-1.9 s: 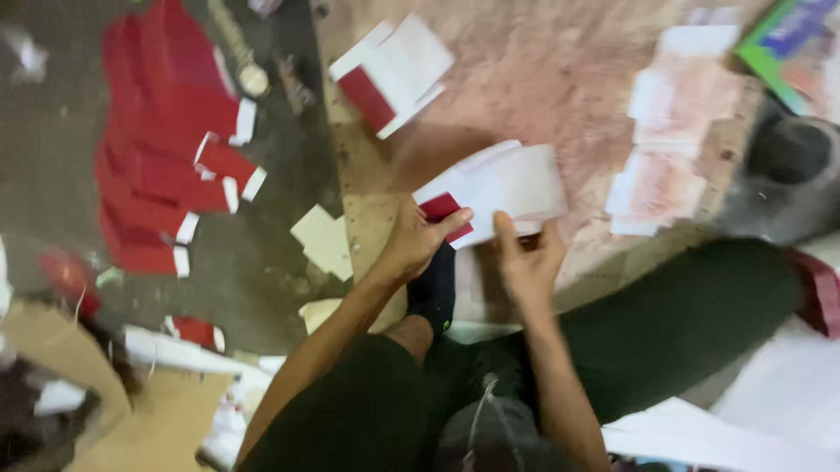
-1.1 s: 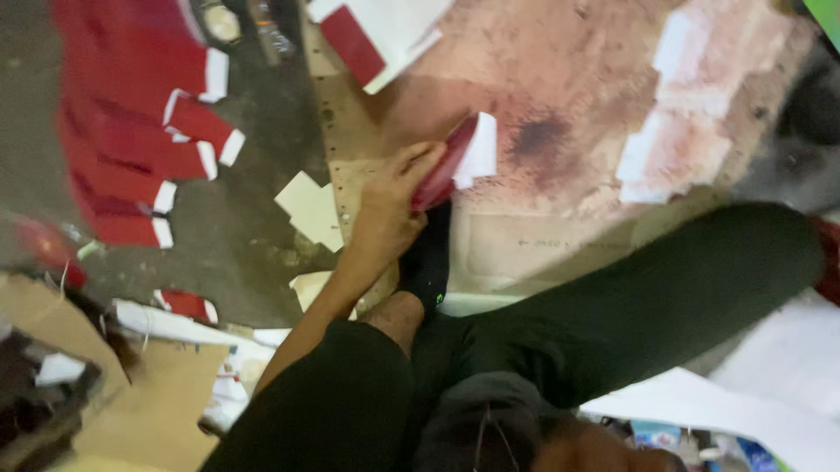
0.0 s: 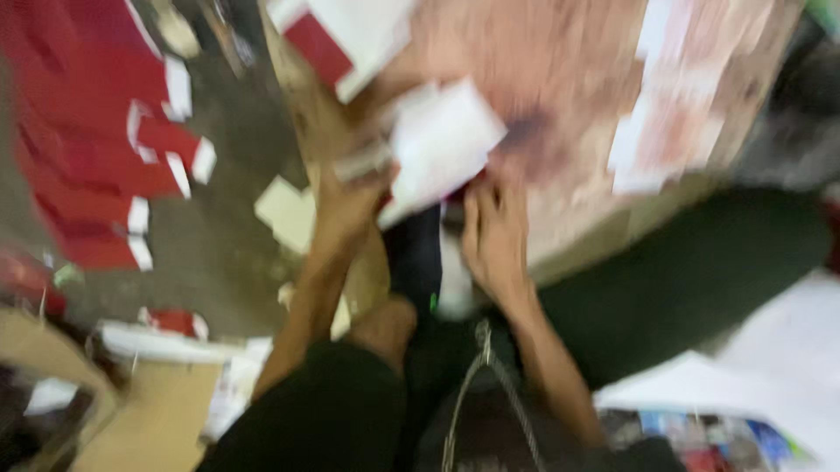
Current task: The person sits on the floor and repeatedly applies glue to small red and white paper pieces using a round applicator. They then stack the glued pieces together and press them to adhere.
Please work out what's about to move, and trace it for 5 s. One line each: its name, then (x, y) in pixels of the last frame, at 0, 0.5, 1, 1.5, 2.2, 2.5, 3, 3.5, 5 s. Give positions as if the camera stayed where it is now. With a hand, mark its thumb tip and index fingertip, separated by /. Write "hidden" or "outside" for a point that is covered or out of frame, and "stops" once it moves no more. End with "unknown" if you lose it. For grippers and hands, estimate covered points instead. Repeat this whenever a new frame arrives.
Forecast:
stack of red and white paper box blanks: (430, 147) (458, 162) (451, 181) (470, 181) (451, 177) (433, 141) (456, 137) (452, 159) (425, 119)
left hand: (427, 171)/(423, 150) (436, 204)/(426, 169) (424, 182)/(421, 150) (430, 166)/(420, 125) (441, 178)/(424, 143) (429, 179)/(425, 172) (434, 184)/(395, 150) (433, 160)/(421, 137) (429, 161)/(428, 145)
right hand: (477, 205)/(479, 190) (487, 190)/(489, 179) (499, 190)/(497, 167) (517, 181)/(515, 157) (493, 176)/(491, 151) (482, 208)/(484, 198) (488, 176)/(484, 155) (499, 174)/(503, 149) (484, 189)/(486, 175)

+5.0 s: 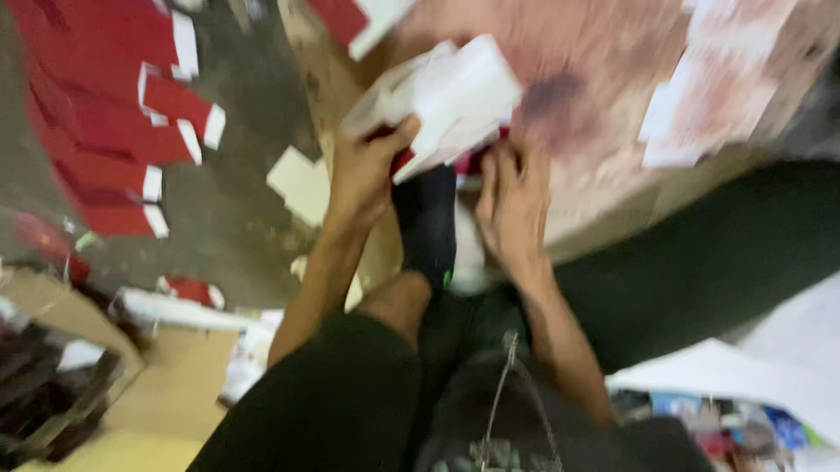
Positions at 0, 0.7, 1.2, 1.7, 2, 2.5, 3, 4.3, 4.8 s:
stack of red and white paper box blanks: (440, 105) (442, 114) (454, 106) (460, 136) (453, 146) (464, 142) (452, 131) (429, 96) (430, 93)
left hand: (443, 148)/(441, 132) (436, 159)/(430, 141) (433, 163)/(421, 166) (432, 158)/(428, 161) (430, 127)/(422, 110) (412, 130)/(400, 107) (435, 112)/(421, 92) (426, 147)/(415, 130) (427, 144)/(416, 122)
right hand: (498, 178)/(501, 164) (498, 184)/(499, 167) (492, 155)/(496, 139) (496, 176)/(495, 159) (500, 156)/(504, 131) (503, 136)/(501, 113) (500, 136)/(501, 116) (487, 176)/(493, 159) (489, 184)/(494, 167)

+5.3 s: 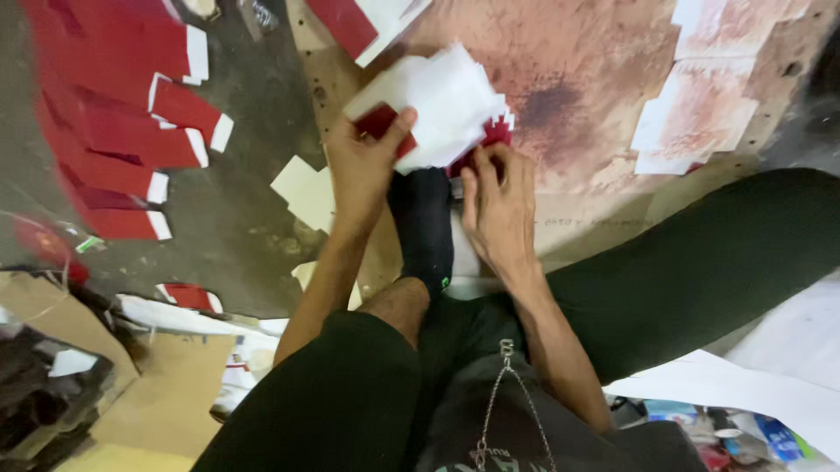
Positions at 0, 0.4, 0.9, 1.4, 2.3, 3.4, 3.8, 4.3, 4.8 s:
stack of red and white paper box blanks: (427, 110) (440, 172) (427, 150) (450, 141) (429, 156) (439, 147) (438, 151) (445, 147) (441, 138)
single red and white paper box blank: hidden hidden (491, 141) (521, 141) (535, 25) hidden hidden hidden hidden
left hand: (427, 148)/(415, 130) (414, 159)/(407, 147) (410, 160)/(408, 147) (433, 138)/(428, 120) (405, 145)/(387, 135) (409, 153)/(391, 144) (409, 144)/(391, 140) (420, 144)/(405, 137) (425, 153)/(407, 131)
right hand: (479, 191)/(486, 165) (486, 174)/(497, 153) (494, 178)/(502, 163) (488, 196)/(496, 180) (489, 200)/(502, 178) (488, 205)/(513, 188) (475, 201)/(515, 170) (485, 224)/(497, 172) (485, 197)/(507, 159)

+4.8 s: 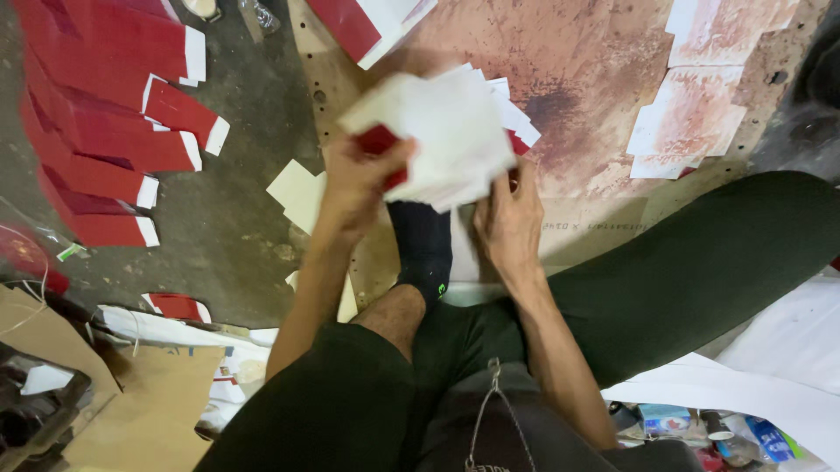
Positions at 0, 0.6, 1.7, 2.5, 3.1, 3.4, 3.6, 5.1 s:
stack of red and white paper box blanks: (430, 138) (420, 120) (453, 172) (452, 150) (473, 149) (476, 151) (466, 130) (465, 141)
stack of red and white paper box blanks: (370, 24) (370, 24) (370, 24) (370, 24) (370, 24) (370, 24) (370, 24) (417, 164)
left hand: (415, 153)/(397, 131) (415, 146)/(406, 130) (434, 167)/(425, 150) (436, 144)/(422, 122) (464, 171)/(445, 132) (469, 172)/(471, 142) (465, 184)/(468, 137) (434, 180)/(436, 177)
right hand: (474, 196)/(495, 159) (479, 211)/(488, 188) (482, 194)/(489, 174) (475, 188)/(486, 162) (493, 190)/(496, 170) (495, 167)/(494, 124) (479, 151)/(492, 109) (483, 163)/(499, 167)

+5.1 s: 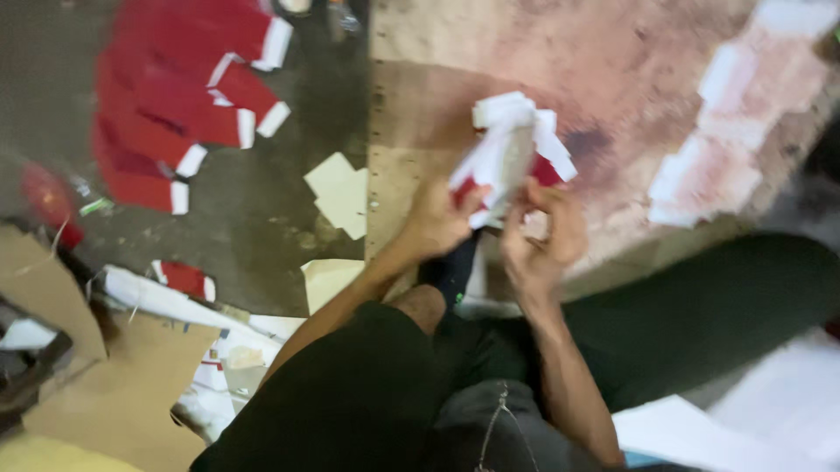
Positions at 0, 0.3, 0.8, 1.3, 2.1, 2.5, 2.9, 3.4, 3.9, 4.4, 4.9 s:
stack of red and white paper box blanks: (493, 168) (516, 212) (493, 173) (514, 182) (504, 174) (478, 156) (495, 194) (479, 159) (477, 153) (496, 164) (490, 185)
left hand: (474, 196)/(475, 194) (482, 223)/(506, 193) (453, 181)/(468, 149) (470, 178)/(477, 144) (464, 199)/(463, 187) (453, 186)/(452, 171) (457, 186)/(454, 160) (459, 206)/(449, 186) (460, 185)/(461, 169) (462, 214)/(456, 185) (453, 204)/(438, 185)
right hand: (526, 188)/(540, 194) (510, 206)/(534, 188) (517, 242)/(523, 223) (536, 189)/(544, 167) (525, 219)/(527, 204) (521, 224)/(524, 207) (528, 205)/(538, 180) (520, 212)/(528, 188) (511, 232)/(517, 216) (516, 213)/(527, 193) (520, 209)/(533, 183)

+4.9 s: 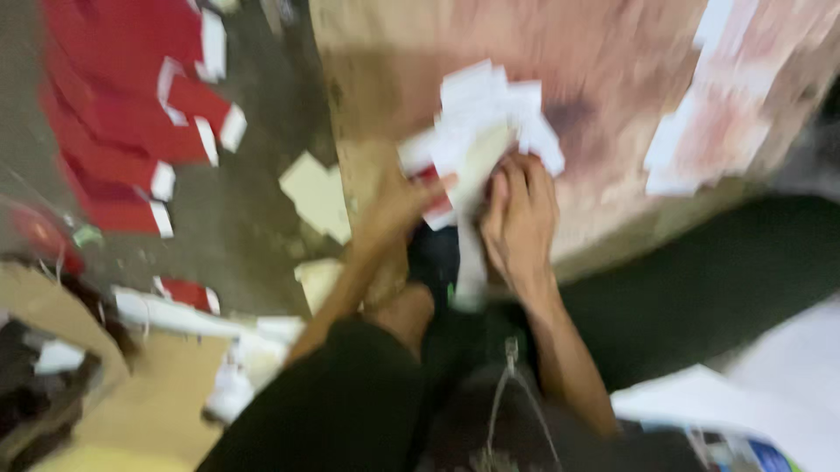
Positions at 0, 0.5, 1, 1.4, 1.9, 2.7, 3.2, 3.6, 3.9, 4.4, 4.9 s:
stack of red and white paper box blanks: (459, 170) (453, 183) (460, 179) (465, 160) (458, 163) (460, 160) (457, 173) (467, 152) (465, 147) (436, 125) (438, 122)
left hand: (436, 188)/(419, 170) (452, 173)/(424, 149) (447, 168)/(417, 142) (442, 184)/(422, 169) (437, 171)/(402, 140) (446, 129)/(429, 105) (453, 152)/(429, 123) (444, 169)/(426, 152) (452, 147)/(422, 109) (441, 150)/(434, 135) (435, 146)/(424, 147)
right hand: (497, 190)/(508, 160) (492, 187)/(497, 168) (495, 181)/(504, 155) (496, 197)/(505, 175) (493, 189)/(501, 171) (484, 169)/(496, 144) (485, 185)/(496, 158) (485, 185)/(499, 157) (484, 187)/(500, 161) (487, 200)/(498, 179) (481, 210)/(491, 192)

